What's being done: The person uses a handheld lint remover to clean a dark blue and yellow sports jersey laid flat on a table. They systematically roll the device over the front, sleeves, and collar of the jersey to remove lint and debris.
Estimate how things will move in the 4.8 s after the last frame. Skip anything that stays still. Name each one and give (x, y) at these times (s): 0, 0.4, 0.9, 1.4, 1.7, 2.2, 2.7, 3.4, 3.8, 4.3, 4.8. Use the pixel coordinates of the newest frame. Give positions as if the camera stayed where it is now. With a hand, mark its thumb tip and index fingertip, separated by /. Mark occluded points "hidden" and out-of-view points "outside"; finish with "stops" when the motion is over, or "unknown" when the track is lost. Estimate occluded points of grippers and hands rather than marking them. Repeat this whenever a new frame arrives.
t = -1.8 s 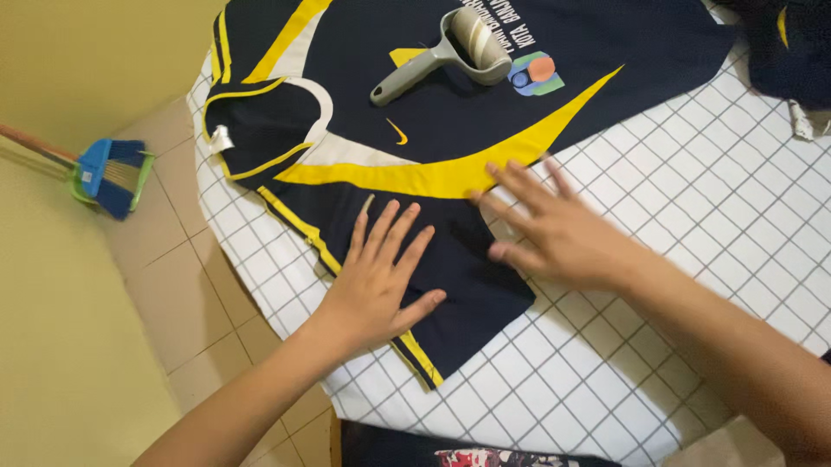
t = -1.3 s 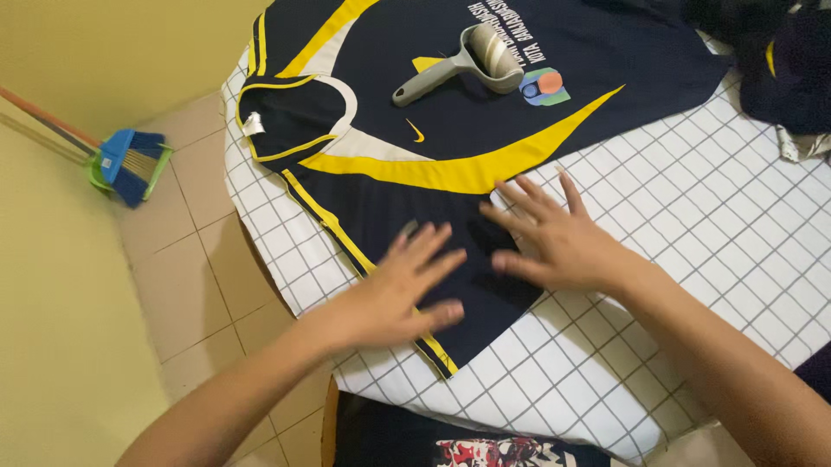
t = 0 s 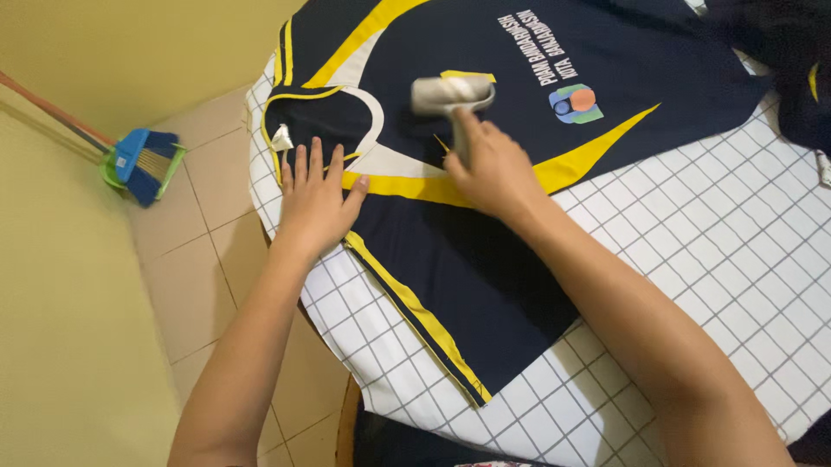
grey handheld lint roller: (453, 101) (359, 155) (323, 171) (313, 165) (312, 157) (315, 170) (316, 163) (357, 158) (358, 169) (344, 171) (320, 176)
left hand: (364, 182)/(337, 148) (294, 168)/(294, 147) (274, 185)/(276, 144) (273, 187)/(255, 136) (274, 191)/(254, 136) (277, 187)/(257, 137) (280, 187)/(281, 151) (310, 177)/(298, 139) (342, 190)/(320, 168) (371, 209)/(336, 172) (344, 214)/(312, 179)
right hand: (452, 159)/(463, 103) (380, 207)/(369, 158) (351, 219)/(339, 180) (332, 212)/(332, 179) (329, 212)/(323, 168) (332, 218)/(329, 179) (331, 218)/(326, 169) (375, 214)/(365, 163) (366, 208)/(359, 180) (419, 179)/(414, 148) (421, 192)/(420, 157)

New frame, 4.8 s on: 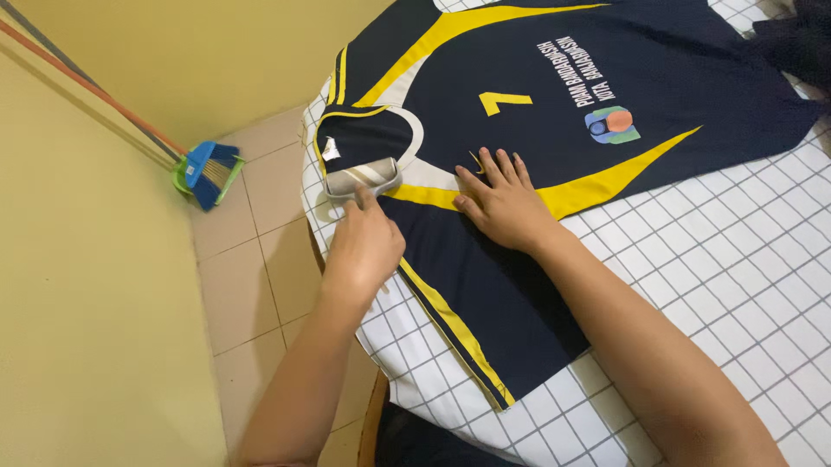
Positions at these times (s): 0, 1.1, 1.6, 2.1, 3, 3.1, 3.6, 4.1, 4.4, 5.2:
grey handheld lint roller: (362, 183) (353, 148) (350, 144) (355, 173) (342, 136) (348, 146) (407, 153) (418, 162) (438, 163) (416, 139)
left hand: (384, 220)/(355, 186) (369, 167)/(355, 165) (368, 165)/(353, 162) (371, 197)/(359, 193) (359, 159)/(348, 152) (359, 167)/(357, 158) (432, 188)/(399, 154) (397, 159)/(394, 154) (380, 180)/(374, 148) (386, 191)/(372, 167)
right hand: (458, 201)/(459, 167) (459, 202)/(460, 169) (457, 201)/(458, 169) (457, 202)/(457, 170) (455, 199)/(455, 167) (460, 194)/(461, 162) (500, 168)/(507, 128) (416, 232)/(434, 172) (451, 211)/(449, 171) (435, 180)/(427, 145)

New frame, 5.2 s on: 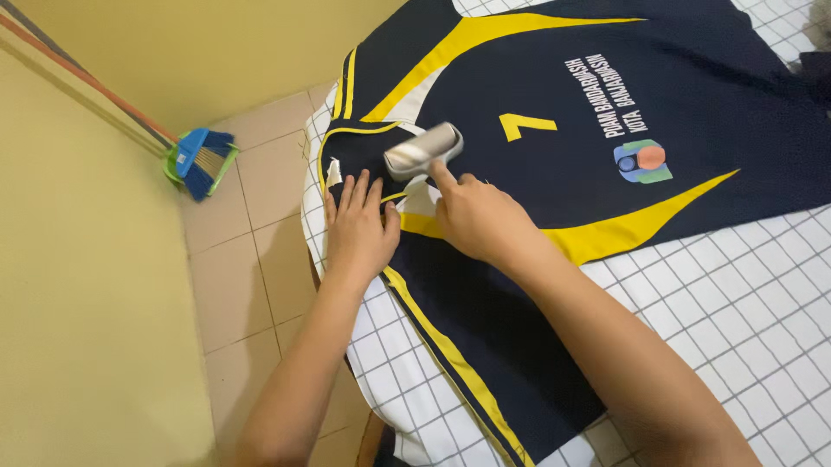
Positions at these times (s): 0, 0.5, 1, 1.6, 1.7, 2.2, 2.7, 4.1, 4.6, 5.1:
grey handheld lint roller: (426, 156) (425, 161) (425, 155) (433, 165) (441, 178) (435, 170) (418, 142) (431, 163) (435, 170) (468, 162)
left hand: (390, 205)/(376, 178) (365, 138)/(374, 123) (368, 145)/(378, 131) (377, 139)/(380, 127) (376, 139)/(379, 128) (371, 140)/(379, 128) (359, 144)/(379, 129) (377, 139)/(379, 132) (373, 131)/(374, 123) (395, 141)/(395, 128)
right hand: (443, 201)/(436, 163) (444, 208)/(436, 169) (441, 201)/(435, 165) (448, 212)/(442, 169) (461, 226)/(454, 187) (452, 214)/(446, 176) (435, 187)/(427, 147) (445, 203)/(442, 171) (449, 214)/(447, 175) (487, 204)/(483, 177)

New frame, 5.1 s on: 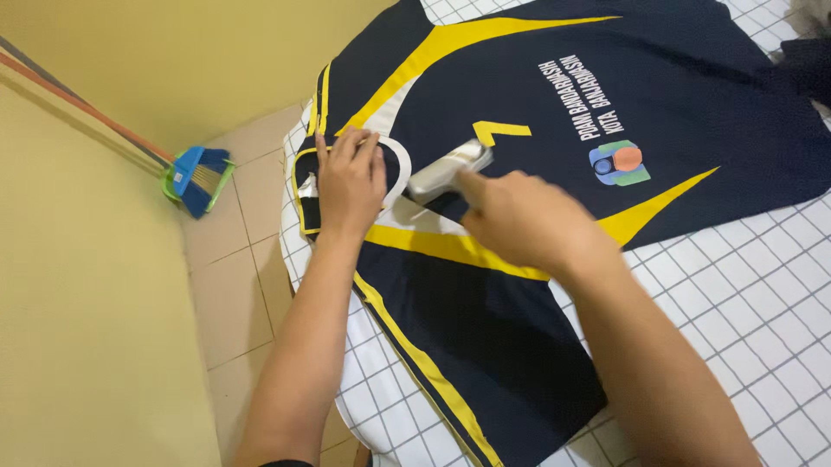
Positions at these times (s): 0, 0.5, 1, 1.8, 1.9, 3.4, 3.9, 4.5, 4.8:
grey handheld lint roller: (452, 173) (460, 152) (453, 145) (440, 129) (442, 132) (461, 159) (467, 167) (448, 136) (448, 131)
left hand: (378, 152)/(378, 138) (409, 168)/(404, 143) (404, 170)/(394, 140) stops
right hand: (473, 216)/(469, 187) (478, 193)/(469, 147) (469, 190)/(464, 143) (455, 179)/(452, 133) (457, 179)/(455, 136) (476, 199)/(473, 168) (483, 204)/(479, 174) (470, 183)/(461, 138) (469, 176)/(460, 133)

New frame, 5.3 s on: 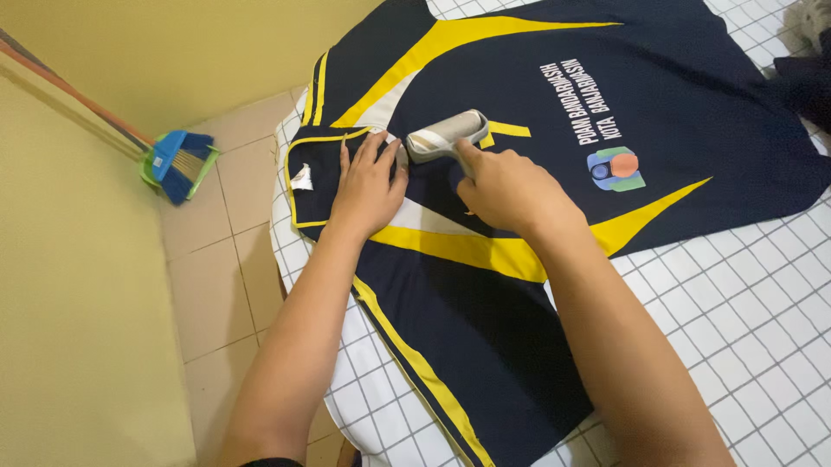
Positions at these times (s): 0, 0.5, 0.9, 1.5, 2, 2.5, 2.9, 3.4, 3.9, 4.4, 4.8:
grey handheld lint roller: (449, 140) (475, 134) (524, 149) (513, 133) (498, 115) (489, 105) (496, 112) (505, 125) (520, 144) (505, 122) (495, 108)
left hand: (403, 170)/(395, 140) (411, 168)/(413, 151) (432, 180)/(431, 158) stops
right hand: (471, 185)/(461, 140) (501, 157)/(494, 127) (565, 175)/(549, 138) (544, 165)/(532, 129) (523, 151)/(514, 114) (505, 149)/(504, 107) (515, 152)/(510, 111) (529, 164)/(519, 119) (549, 177)/(542, 146) (536, 160)/(527, 119) (517, 145)/(508, 102)

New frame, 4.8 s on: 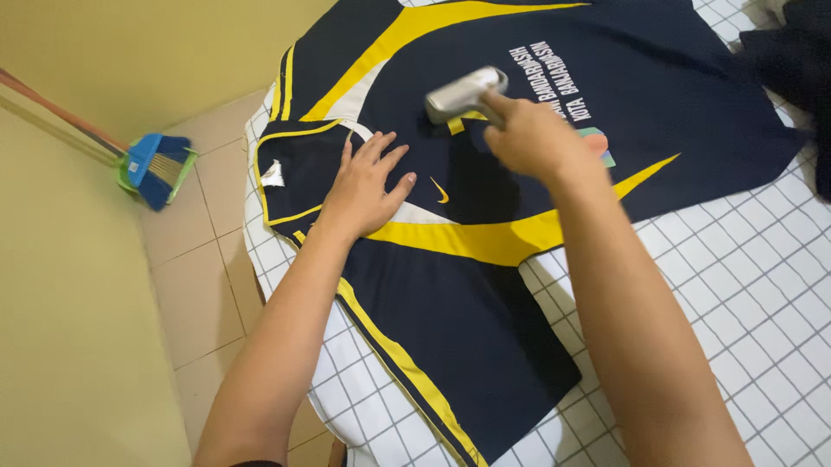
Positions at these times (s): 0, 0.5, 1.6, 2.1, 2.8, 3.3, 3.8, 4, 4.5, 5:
grey handheld lint roller: (469, 97) (466, 91) (485, 130) (485, 130) (485, 130) (485, 130) (488, 128) (501, 123) (543, 101) (533, 93)
left hand: (411, 179)/(404, 149) (408, 176)/(404, 154) (517, 327)/(505, 249) (504, 348)/(497, 268) (483, 249)/(467, 197) (443, 102)/(445, 99) (434, 74)/(443, 89) (433, 82)/(443, 89) (470, 124)/(456, 100) (470, 130)/(457, 103)
right hand: (493, 135)/(483, 91) (487, 134)/(483, 92) (600, 160)/(633, 117) (594, 191)/(632, 142) (685, 135)/(718, 109) (603, 138)/(635, 97) (485, 188)/(505, 150) (525, 168)/(527, 134) (563, 139)/(557, 113) (555, 125)/(544, 104)

